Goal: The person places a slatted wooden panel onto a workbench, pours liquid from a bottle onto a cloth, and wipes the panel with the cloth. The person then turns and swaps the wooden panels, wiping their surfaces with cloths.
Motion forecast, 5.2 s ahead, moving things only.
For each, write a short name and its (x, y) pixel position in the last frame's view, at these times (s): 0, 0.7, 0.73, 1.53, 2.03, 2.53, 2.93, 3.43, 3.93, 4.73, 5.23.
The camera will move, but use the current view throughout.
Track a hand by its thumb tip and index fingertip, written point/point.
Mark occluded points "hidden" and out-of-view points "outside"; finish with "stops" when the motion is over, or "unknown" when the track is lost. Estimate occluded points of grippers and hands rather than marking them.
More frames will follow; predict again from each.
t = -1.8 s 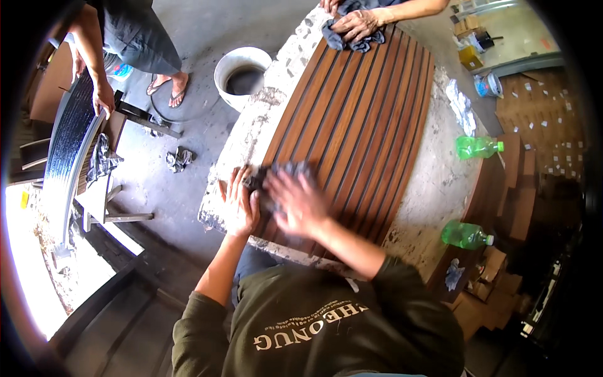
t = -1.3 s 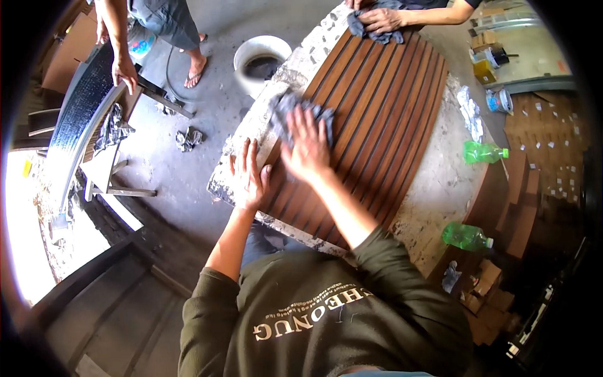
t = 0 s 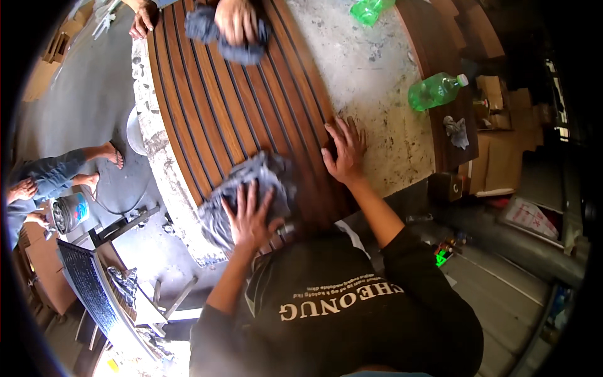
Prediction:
dark gray stained rag: (248, 198) (213, 152) (205, 137) (292, 154) (282, 141) (210, 134) (257, 90) (251, 65) (254, 53) (248, 135) (231, 159)
left hand: (279, 215)/(266, 183) (252, 168)/(233, 143) (230, 146)/(209, 127) (313, 168)/(300, 147) (307, 150)/(288, 130) (232, 126)/(207, 115) (276, 92)/(261, 74) (270, 65)/(258, 50) (271, 56)/(269, 37) (260, 127)/(253, 134) (244, 165)/(237, 170)
right hand: (325, 148)/(332, 125) (319, 152)/(319, 131) (315, 153)/(315, 132) (312, 103)/(308, 80) (308, 106)/(302, 84) (308, 107)/(302, 86) (308, 108)/(301, 86) (309, 111)/(301, 88) (314, 111)/(307, 91) (312, 108)/(305, 87) (312, 106)/(304, 87)

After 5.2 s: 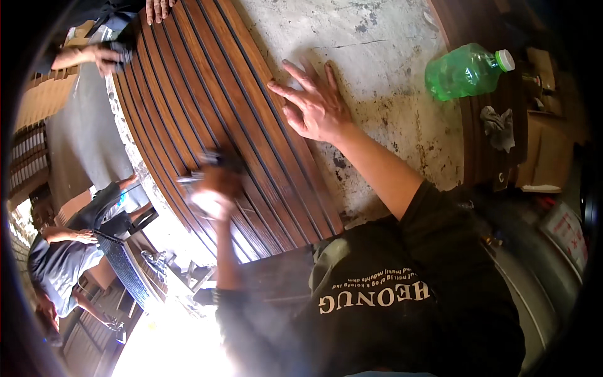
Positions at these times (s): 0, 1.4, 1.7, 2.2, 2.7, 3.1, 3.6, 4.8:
dark gray stained rag: (213, 172) (179, 299) (221, 228) (225, 159) (194, 128) (185, 124) (180, 115) (324, 140)
left hand: (226, 177)/(222, 181) (163, 306)/(157, 284) (186, 250)/(185, 230) (213, 241)/(207, 235) (202, 224)/(200, 221) (203, 228)/(201, 225) (206, 233)/(204, 231) (212, 223)/(201, 220)
right hand: (285, 109)/(272, 86) (281, 114)/(270, 90) (230, 211)/(206, 229) (226, 198)/(205, 188) (182, 166)/(173, 154) (180, 156)/(180, 148) (171, 146)/(170, 136) (304, 176)/(308, 171)

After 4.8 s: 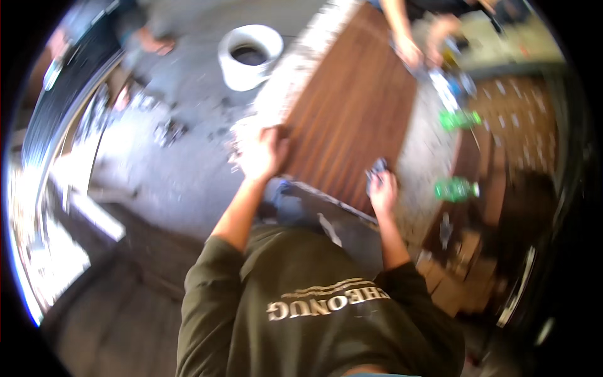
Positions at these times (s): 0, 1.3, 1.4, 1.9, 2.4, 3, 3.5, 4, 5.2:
dark gray stained rag: (377, 172) (343, 248) (332, 223) outside (267, 34) hidden hidden hidden hidden
light blue-white rag: (446, 230) (446, 230) (446, 230) (446, 230) (446, 230) (446, 230) (399, 176) (388, 168) (420, 165)
left hand: (283, 141)/(275, 130) (344, 254)/(357, 247) (340, 234)/(351, 224) (159, 28)/(132, 5) (200, 78)/(198, 71) (283, 124)/(273, 104) (327, 141)/(317, 120) (369, 136)/(367, 140) (375, 152)/(384, 133)
right hand: (373, 176)/(377, 176) (367, 267)/(352, 249) (361, 267)/(345, 245) (334, 202)/(317, 188) (357, 190)/(347, 177) (422, 210)/(427, 210) (403, 187)/(397, 182) (397, 178)/(387, 175) (447, 170)/(439, 165)

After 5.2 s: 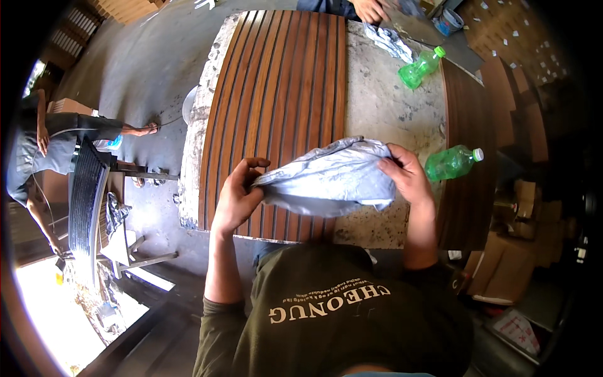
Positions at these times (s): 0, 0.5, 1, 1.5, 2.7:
light blue-white rag: (328, 178) (293, 219) (345, 185) (357, 147) (295, 189)
left hand: (258, 191)/(265, 163) (234, 182)/(221, 158) (298, 196)/(296, 183) (305, 214)/(310, 200) (230, 176)/(218, 162)
right hand: (384, 163)/(373, 159) (316, 205)/(299, 204) (360, 176)/(343, 168) (342, 147)/(343, 142) (295, 207)/(289, 175)

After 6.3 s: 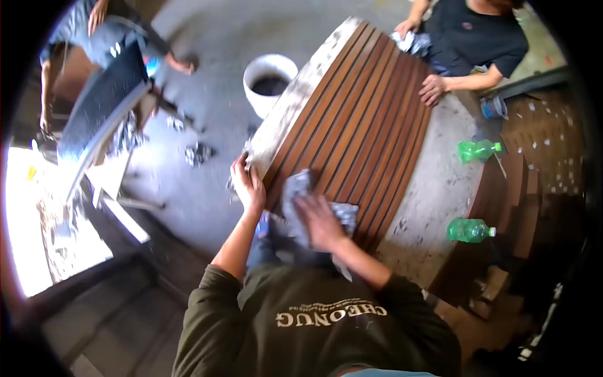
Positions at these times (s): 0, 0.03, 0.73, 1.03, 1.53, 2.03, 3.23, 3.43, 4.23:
light blue-white rag: (313, 209) (321, 213) (277, 202) (305, 176) (315, 148) (308, 174) (311, 188) (339, 230) (351, 163)
left hand: (247, 168)/(239, 157) (245, 175)/(240, 164) (227, 244)/(229, 239) (225, 244)/(227, 240) (253, 188)/(254, 181) (272, 172)/(272, 160) (265, 170)/(265, 159) stops
right hand: (297, 229)/(294, 202) (307, 236)/(304, 210) (261, 201)/(257, 190) (295, 173)/(302, 155) (304, 161)/(312, 134) (288, 192)/(292, 164) (285, 198)/(296, 178) (309, 236)/(332, 214) (322, 168)/(345, 153)

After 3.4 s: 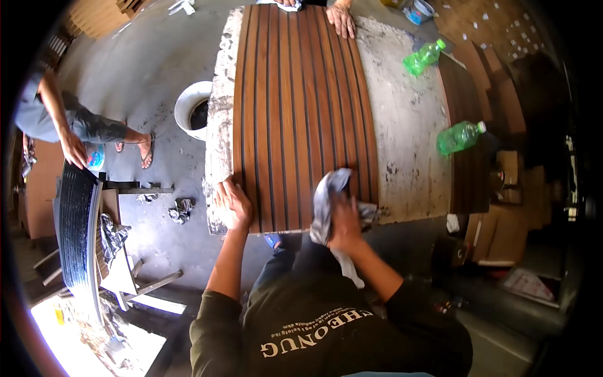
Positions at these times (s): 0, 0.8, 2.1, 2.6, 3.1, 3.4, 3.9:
light blue-white rag: (337, 205) (314, 135) (307, 189) (367, 197) (365, 198) (366, 139) (359, 117)
left hand: (235, 186)/(228, 178) (237, 184)/(230, 175) (233, 182)/(226, 174) (232, 183)/(225, 175) (232, 182)/(226, 175) (233, 185)/(228, 176) (269, 160)/(252, 143)
right hand: (312, 225)/(322, 193) (289, 154)/(304, 129) (289, 206)/(299, 172) (345, 201)/(364, 176) (339, 205)/(360, 176) (337, 144)/(360, 123) (333, 125)/(351, 98)

